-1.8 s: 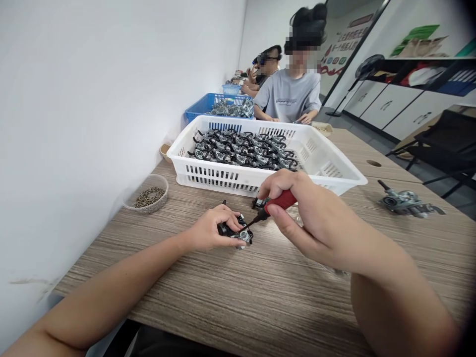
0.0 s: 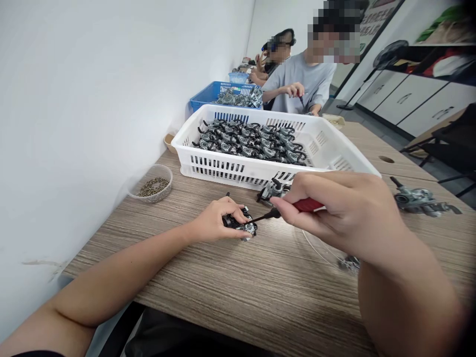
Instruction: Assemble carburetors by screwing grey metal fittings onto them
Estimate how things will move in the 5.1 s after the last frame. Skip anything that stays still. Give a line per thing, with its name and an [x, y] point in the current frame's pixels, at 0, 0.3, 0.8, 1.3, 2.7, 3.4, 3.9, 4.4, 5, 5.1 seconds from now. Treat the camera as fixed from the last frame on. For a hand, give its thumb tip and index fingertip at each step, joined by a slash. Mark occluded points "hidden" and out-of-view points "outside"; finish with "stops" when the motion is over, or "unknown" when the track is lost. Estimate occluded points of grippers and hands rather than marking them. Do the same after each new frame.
red-handled screwdriver: [281, 210] [283, 208] [276, 204] [279, 206] [283, 203] [285, 205] [284, 204] [293, 214] [294, 209] [294, 208]
grey and black carburetor: [240, 220] [240, 220] [240, 221] [240, 220] [240, 220] [241, 221] [239, 218] [246, 229] [240, 219] [240, 219]
left hand: [251, 239]/[245, 226] [251, 239]/[245, 226] [251, 238]/[246, 224] [254, 239]/[246, 227] [255, 237]/[241, 221] [254, 237]/[245, 222] [257, 236]/[249, 228] [262, 248]/[258, 247] [257, 236]/[248, 224] [257, 235]/[245, 224]
right hand: [277, 202]/[295, 211] [292, 213]/[282, 202] [276, 206]/[282, 195] [285, 210]/[284, 201] [289, 205]/[290, 198] [295, 208]/[292, 203] [286, 207]/[291, 204] [297, 216]/[293, 203] [302, 214]/[300, 213] [293, 203]/[301, 205]

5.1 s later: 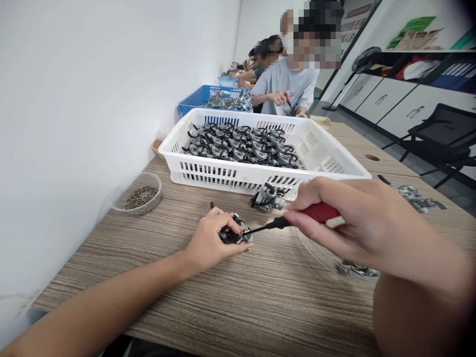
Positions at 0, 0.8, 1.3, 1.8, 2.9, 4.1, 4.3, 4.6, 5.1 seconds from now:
red-handled screwdriver: [289, 220] [284, 209] [281, 209] [284, 212] [279, 208] [276, 205] [279, 209] [280, 205] [279, 202]
left hand: [252, 246]/[239, 234] [252, 245]/[243, 237] [251, 244]/[240, 236] [251, 244]/[243, 237] [251, 244]/[242, 237] [250, 244]/[236, 227] [250, 244]/[234, 224] [249, 243]/[241, 228] [250, 242]/[246, 229]
right hand: [288, 214]/[296, 216] [279, 195]/[297, 202] [292, 210]/[288, 203] [275, 198]/[299, 199] [288, 213]/[276, 197] [280, 209]/[285, 197] [273, 206]/[291, 196] [284, 209]/[278, 190] [274, 196]/[286, 194]

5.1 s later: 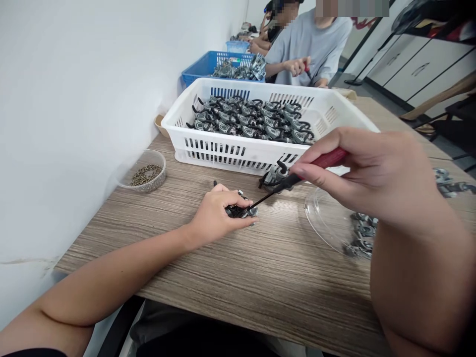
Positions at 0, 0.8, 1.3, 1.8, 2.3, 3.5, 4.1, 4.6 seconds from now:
red-handled screwdriver: [296, 177] [297, 177] [299, 182] [294, 182] [301, 187] [297, 188] [296, 185] [298, 181]
left hand: [257, 220]/[254, 207] [256, 221]/[252, 205] [255, 221]/[247, 210] [256, 221]/[247, 210] [257, 222]/[246, 212] stops
right hand: [291, 169]/[306, 167] [294, 173]/[309, 166] [309, 189]/[315, 179] [295, 182]/[303, 172] [296, 182]/[311, 182] [316, 195]/[294, 179] [306, 189]/[299, 184] [296, 164]/[311, 170]

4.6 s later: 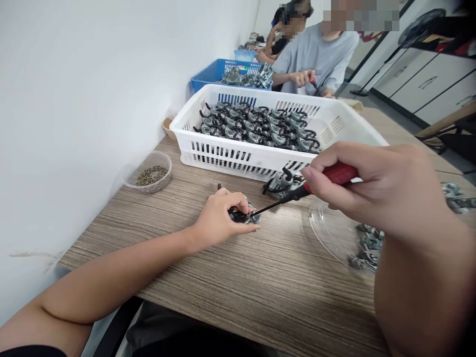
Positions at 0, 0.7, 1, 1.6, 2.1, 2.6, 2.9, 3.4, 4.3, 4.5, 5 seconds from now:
right hand: [304, 172]/[318, 179] [310, 198]/[318, 186] [305, 187]/[310, 176] [301, 186]/[314, 179] [311, 191]/[308, 179] [296, 173]/[319, 182] [307, 194]/[299, 177] [303, 200]/[315, 191] [313, 192]/[300, 176] [310, 192]/[310, 189] [298, 175]/[318, 186]

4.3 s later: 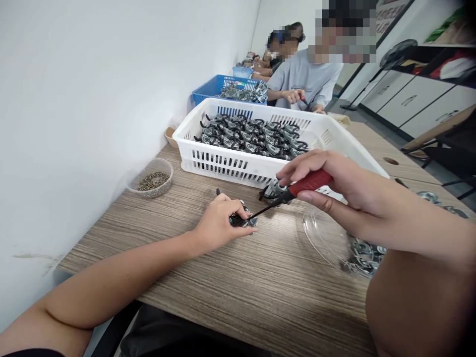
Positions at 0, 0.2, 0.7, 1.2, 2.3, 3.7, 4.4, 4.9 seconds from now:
red-handled screwdriver: [291, 193] [290, 194] [292, 197] [292, 201] [293, 194] [290, 191] [285, 185] [286, 185]
left hand: [254, 230]/[244, 220] [254, 228]/[242, 221] [258, 235]/[246, 227] [257, 231]/[244, 223] [257, 234]/[250, 229] [252, 222]/[242, 215] stops
right hand: [300, 197]/[288, 183] [298, 197]/[297, 194] [287, 182]/[305, 192] [305, 206]/[295, 195] [291, 189]/[293, 182] [295, 186]/[294, 182] [288, 182]/[286, 172] [287, 182]/[288, 176]

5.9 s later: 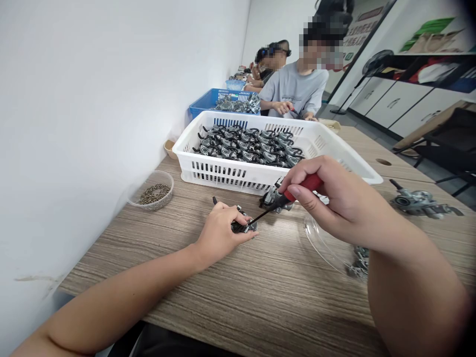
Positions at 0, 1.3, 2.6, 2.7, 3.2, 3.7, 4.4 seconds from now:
red-handled screwdriver: [286, 196] [286, 196] [285, 205] [286, 206] [286, 206] [285, 207] [298, 216]
right hand: [289, 191]/[293, 186] [289, 193]/[298, 189] [291, 204]/[288, 197] [291, 207]/[289, 199] [285, 203]/[296, 198] [288, 210]/[298, 199] [302, 220]/[303, 215]

